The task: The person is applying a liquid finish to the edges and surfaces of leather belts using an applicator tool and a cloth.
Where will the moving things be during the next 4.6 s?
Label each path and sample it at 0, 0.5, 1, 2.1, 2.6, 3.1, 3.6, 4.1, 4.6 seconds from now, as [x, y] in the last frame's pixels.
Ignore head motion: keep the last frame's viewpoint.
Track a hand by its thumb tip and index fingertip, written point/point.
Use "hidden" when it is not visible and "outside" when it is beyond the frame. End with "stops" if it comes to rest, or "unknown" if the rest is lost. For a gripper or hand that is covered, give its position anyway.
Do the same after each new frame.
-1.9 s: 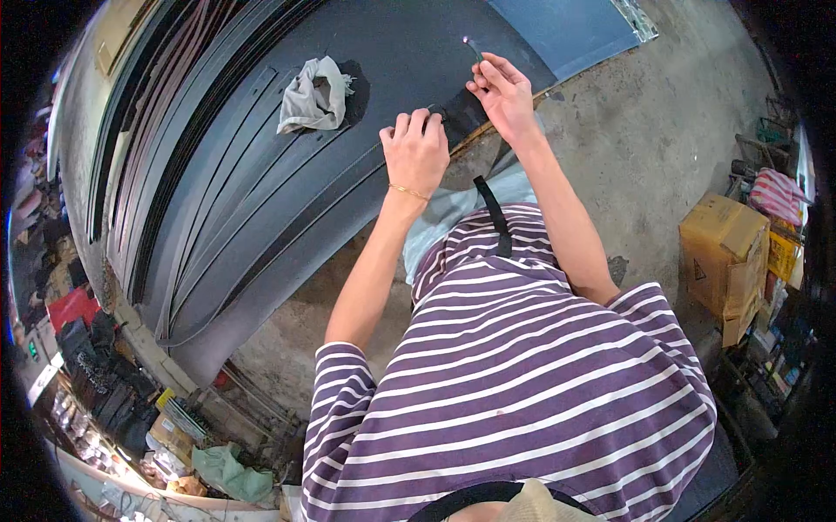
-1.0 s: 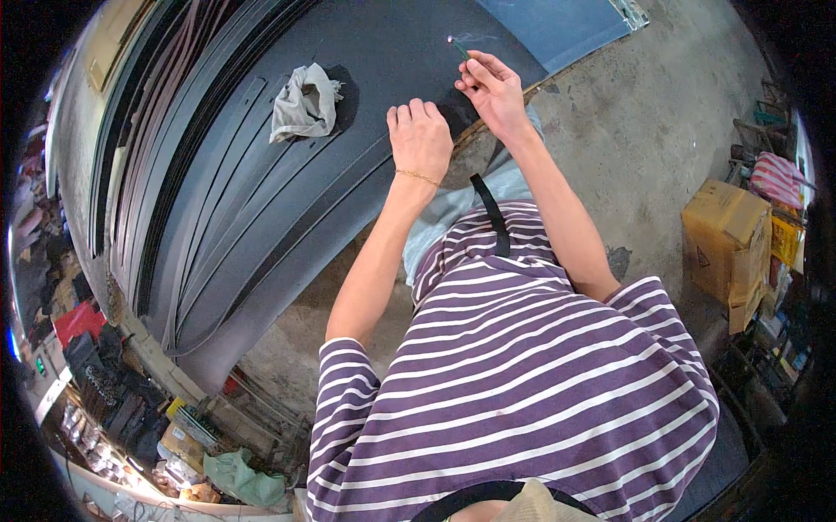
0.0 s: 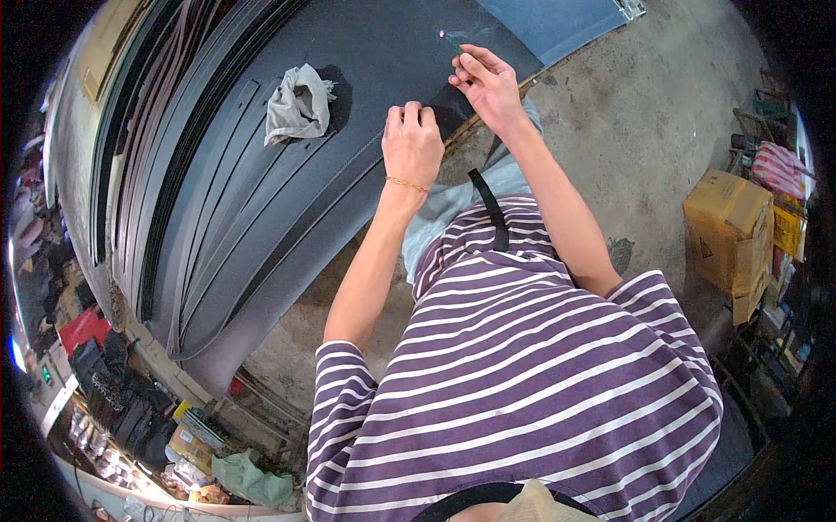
thin green stick with glowing tip: [453, 43] [453, 44] [453, 44] [451, 43] [452, 43] [415, 67] [417, 88] stops
black stitched leather belt: [310, 219] [310, 218] [311, 218] [315, 215] [316, 211] [318, 191] [329, 176] [333, 173] [333, 169]
left hand: [429, 119]/[429, 115] [428, 119]/[421, 111] [428, 121]/[422, 113] [424, 128]/[429, 110] [422, 129]/[428, 113] [399, 120]/[392, 113] stops
right hand: [467, 58]/[460, 46] [468, 58]/[458, 47] [467, 57]/[459, 48] [468, 58]/[459, 47] [469, 59]/[460, 47] [432, 60]/[429, 61] [427, 78]/[426, 80] stops

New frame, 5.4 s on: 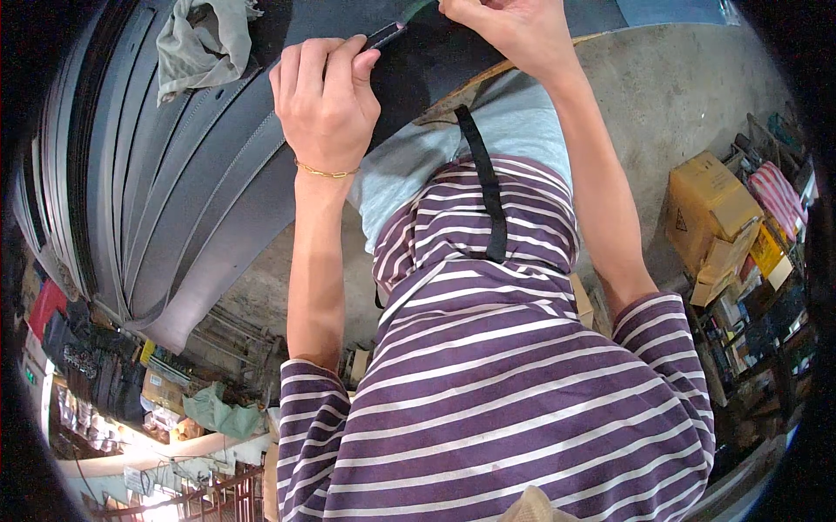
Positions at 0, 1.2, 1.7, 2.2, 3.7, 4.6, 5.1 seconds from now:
thin green stick with glowing tip: [418, 9] [425, 7] hidden hidden outside [577, 21] [582, 22]
crumpled grey cloth: [205, 42] [205, 42] [204, 22] [379, 30] [300, 33] [298, 29] [283, 25]
black stitched leather belt: [239, 167] [239, 174] [214, 244] stops
left hand: [371, 45]/[362, 37] [376, 46]/[365, 37] [223, 43]/[200, 28] [413, 69]/[426, 41] [396, 64]/[409, 37] [395, 43]/[388, 35] [371, 33]/[361, 26]
right hand: outside outside outside outside outside [578, 36]/[574, 26] [582, 38]/[578, 27]

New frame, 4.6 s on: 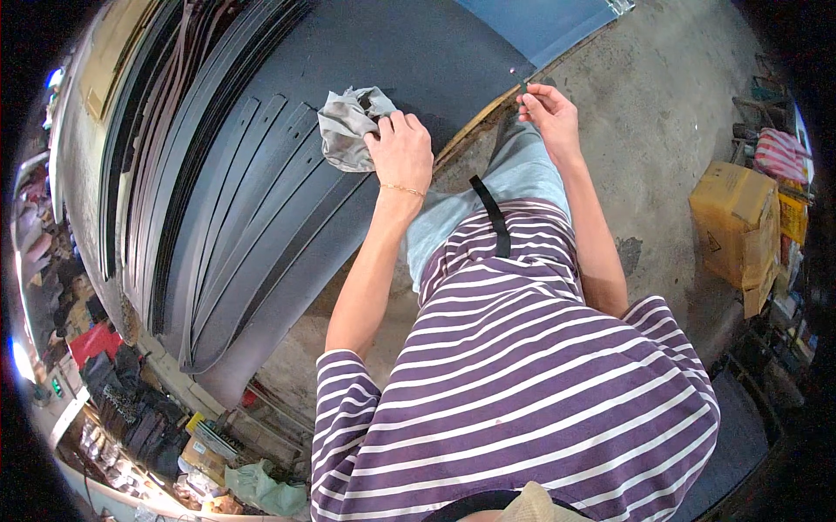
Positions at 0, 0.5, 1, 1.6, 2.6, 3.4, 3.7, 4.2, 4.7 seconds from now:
thin green stick with glowing tip: [521, 84] [524, 83] [517, 83] [518, 84] [487, 97] [590, 143] [600, 149] [556, 75] [397, 63]
crumpled grey cloth: [354, 127] [344, 124] [343, 124] [343, 123] [349, 119] [539, 27] outside [333, 30] [333, 30]
black stitched leather belt: [312, 232] [312, 232] [312, 232] [312, 232] [312, 232] [312, 232] [312, 232] [271, 270] [243, 301]
left hand: [413, 132]/[408, 127] [398, 128]/[391, 124] [396, 145]/[415, 126] [396, 145]/[416, 128] [372, 129]/[364, 101] [540, 25]/[549, 22] outside [379, 169]/[362, 156] [384, 160]/[368, 128]
right hand: [525, 94]/[522, 88] [528, 94]/[525, 88] [521, 93]/[518, 87] [523, 96]/[521, 89] [497, 116]/[492, 103] [584, 141]/[587, 136] [596, 150]/[600, 145] [562, 80]/[560, 72] [406, 58]/[407, 58]

